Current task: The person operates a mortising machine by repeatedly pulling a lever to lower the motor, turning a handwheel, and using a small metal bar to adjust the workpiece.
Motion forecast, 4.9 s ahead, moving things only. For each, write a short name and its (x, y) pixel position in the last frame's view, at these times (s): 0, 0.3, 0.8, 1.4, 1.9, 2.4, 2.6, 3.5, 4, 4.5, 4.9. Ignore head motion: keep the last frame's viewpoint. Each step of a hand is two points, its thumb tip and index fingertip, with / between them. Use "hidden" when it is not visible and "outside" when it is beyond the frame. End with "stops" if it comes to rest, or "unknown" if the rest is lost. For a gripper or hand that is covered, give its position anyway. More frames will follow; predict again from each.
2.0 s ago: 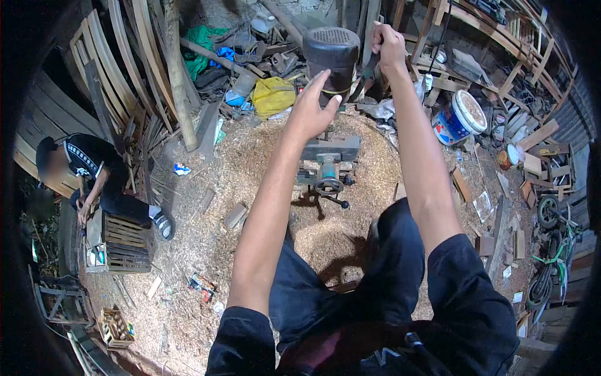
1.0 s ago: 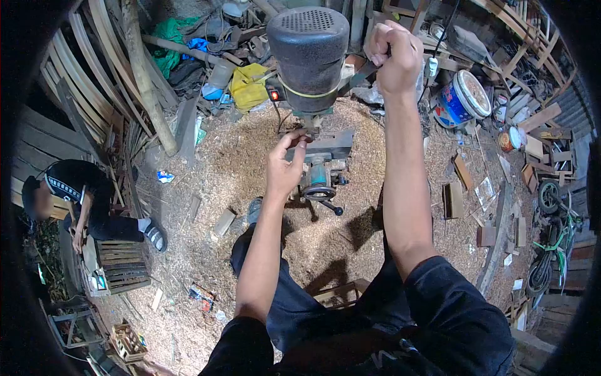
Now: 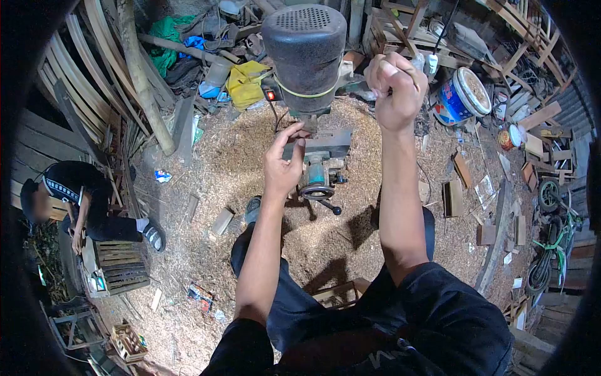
long feed lever with black grip: (364, 87) (363, 92) (366, 40) (345, 45) (345, 45) (345, 45) (345, 45) (348, 7) (357, 15) (360, 39) (359, 49)
left hand: (302, 140)/(302, 123) (301, 141)/(301, 125) (301, 145)/(302, 133) (308, 207)/(304, 179) (309, 208)/(305, 180) (310, 208)/(306, 181) (310, 184)/(306, 165) (322, 30)/(299, 5) (317, 42)/(295, 13) (325, 85)/(303, 42) (316, 90)/(296, 53)
right hand: (385, 65)/(386, 89) (386, 81)/(389, 100) (382, 88)/(373, 77) (333, 208)/(339, 208) (336, 208)/(339, 209) (342, 206)/(349, 209) (344, 170)/(347, 168) outside outside outside outside/(370, 0)

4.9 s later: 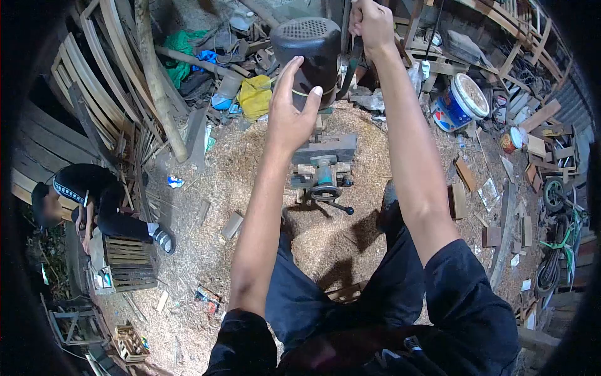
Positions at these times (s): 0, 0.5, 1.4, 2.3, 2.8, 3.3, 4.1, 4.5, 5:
long feed lever with black grip: (354, 58) (353, 68) (350, 80) (342, 54) (342, 57) (342, 57) (342, 57) (346, 39) (350, 37)
left hand: (317, 89)/(300, 61) (316, 115)/(306, 91) (311, 106)/(301, 84) (292, 133)/(290, 119) (319, 179)/(315, 167) (318, 192)/(316, 180) (306, 90)/(298, 62) (321, 69)/(306, 36) (317, 69)/(304, 31)
right hand: outside/(357, 16) (367, 21)/(365, 42) (370, 72)/(371, 86) (361, 41)/(358, 26) (350, 176)/(355, 176) (335, 187)/(336, 186) (352, 59)/(359, 56) outside outside

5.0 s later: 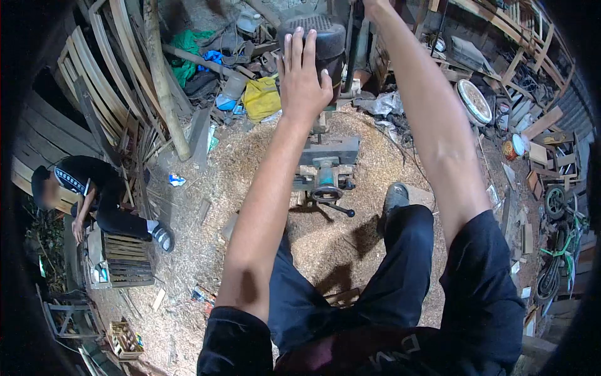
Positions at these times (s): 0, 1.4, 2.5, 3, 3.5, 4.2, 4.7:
long feed lever with black grip: (355, 38) (358, 92) (350, 59) (350, 59) (350, 59) (350, 59) (351, 28)
dark cylindrical motor head: (316, 58) (313, 78) (317, 64) stops
left hand: (322, 68)/(311, 29) (305, 140)/(302, 124) (304, 141)/(301, 128) (317, 201)/(318, 183) (315, 199)/(317, 183) (304, 99)/(295, 77) (329, 22)/(317, 4)
right hand: outside (378, 73)/(376, 94) (362, 69)/(369, 58) (344, 211)/(353, 214) (343, 202)/(344, 212) (358, 85)/(353, 86) outside/(351, 2)

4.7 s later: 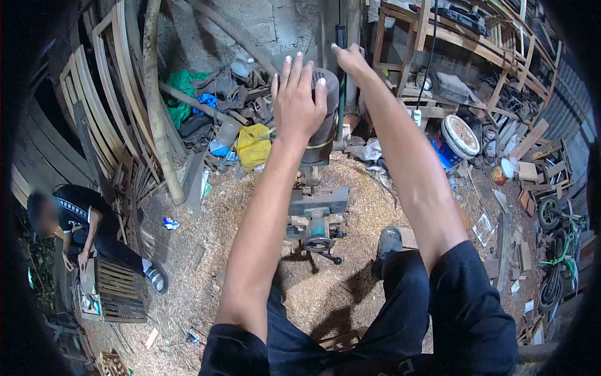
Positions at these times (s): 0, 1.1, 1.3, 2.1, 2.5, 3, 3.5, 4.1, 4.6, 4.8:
long feed lever with black grip: (342, 80) (352, 159) (351, 157) (341, 136) stops
dark cylindrical motor head: (312, 113) (309, 132) (308, 131) (309, 144) stops
left hand: (323, 83)/(311, 63) (322, 169)/(309, 142) (311, 182)/(300, 157) (308, 234)/(305, 222) (310, 246)/(308, 236) (307, 254)/(308, 236) (312, 261)/(304, 234) (320, 261)/(304, 236) (320, 260)/(305, 233) (314, 253)/(306, 234)
right hand: (334, 42)/(342, 53) (363, 126)/(365, 153) (368, 122)/(365, 150) (345, 205)/(349, 203) (333, 263)/(341, 260) (335, 261)/(344, 262) (333, 260)/(344, 260) (336, 259)/(344, 263) (341, 257)/(348, 263) (346, 255)/(351, 257)

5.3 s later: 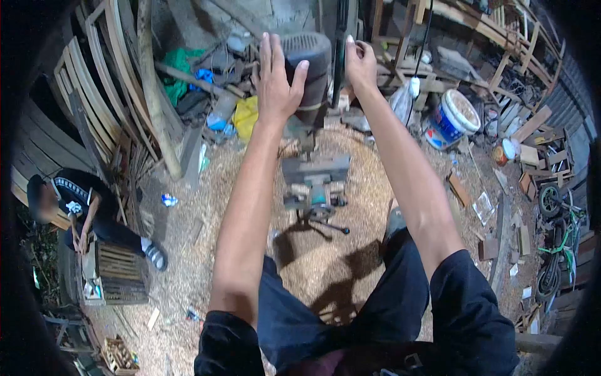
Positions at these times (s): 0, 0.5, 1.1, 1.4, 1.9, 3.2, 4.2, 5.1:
long feed lever with black grip: (339, 47) (344, 34) (347, 82) (346, 105) (344, 106) (336, 72) (336, 72) (343, 60)
left hand: (305, 63)/(273, 37) (308, 58)/(280, 44) (306, 100)/(282, 71) (310, 109)/(306, 93) (305, 121)/(303, 106) (315, 198)/(303, 188) (307, 66)/(291, 48) (304, 86)/(292, 57)
right hand: (348, 39)/(355, 44) outside (343, 30)/(347, 51) (350, 61)/(355, 87) (354, 76)/(355, 103) (328, 201)/(338, 200) (341, 34)/(335, 44) outside/(340, 14)

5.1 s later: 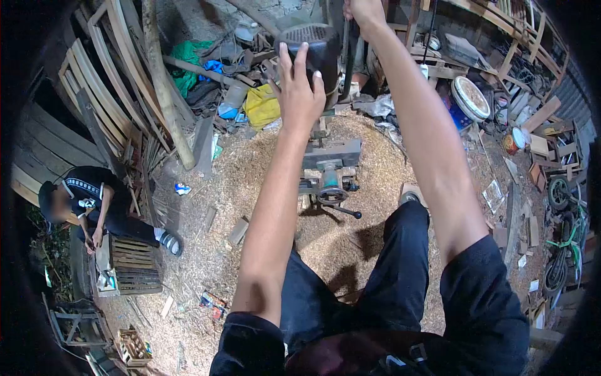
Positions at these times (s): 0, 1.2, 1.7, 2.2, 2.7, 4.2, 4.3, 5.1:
dark cylindrical motor head: (312, 68) (313, 84) stops
left hand: (315, 73)/(302, 45) (305, 169)/(294, 156) (315, 178)/(310, 171) (317, 180)/(322, 191) (314, 185)/(319, 193) (323, 176)/(325, 188) (320, 177)/(323, 189) (315, 181)/(319, 189)
right hand: outside/(346, 3) (371, 55)/(380, 40) (355, 159)/(353, 167) (346, 180)/(340, 185) (354, 183)/(346, 185) (350, 184)/(344, 187) (347, 186)/(342, 192) (340, 179)/(340, 189)

